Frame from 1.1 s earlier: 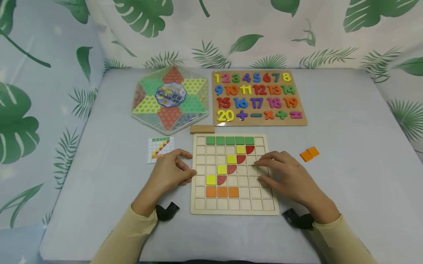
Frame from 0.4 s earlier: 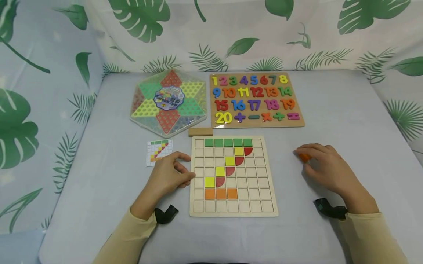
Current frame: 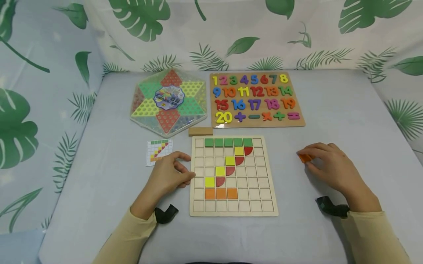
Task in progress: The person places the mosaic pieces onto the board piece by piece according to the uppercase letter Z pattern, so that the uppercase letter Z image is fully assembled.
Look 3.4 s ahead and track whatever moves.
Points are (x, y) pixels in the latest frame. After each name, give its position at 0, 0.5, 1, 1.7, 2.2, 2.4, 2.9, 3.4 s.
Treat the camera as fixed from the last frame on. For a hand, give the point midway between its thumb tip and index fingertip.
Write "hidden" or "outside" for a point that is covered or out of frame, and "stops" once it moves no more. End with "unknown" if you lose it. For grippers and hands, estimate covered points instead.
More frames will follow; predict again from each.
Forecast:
orange square mosaic tile: (305, 158) (295, 161) (257, 185) (243, 194) stops
right hand: (310, 159) (299, 163) (263, 185) (248, 195) (257, 184) (268, 173) (307, 154) unknown

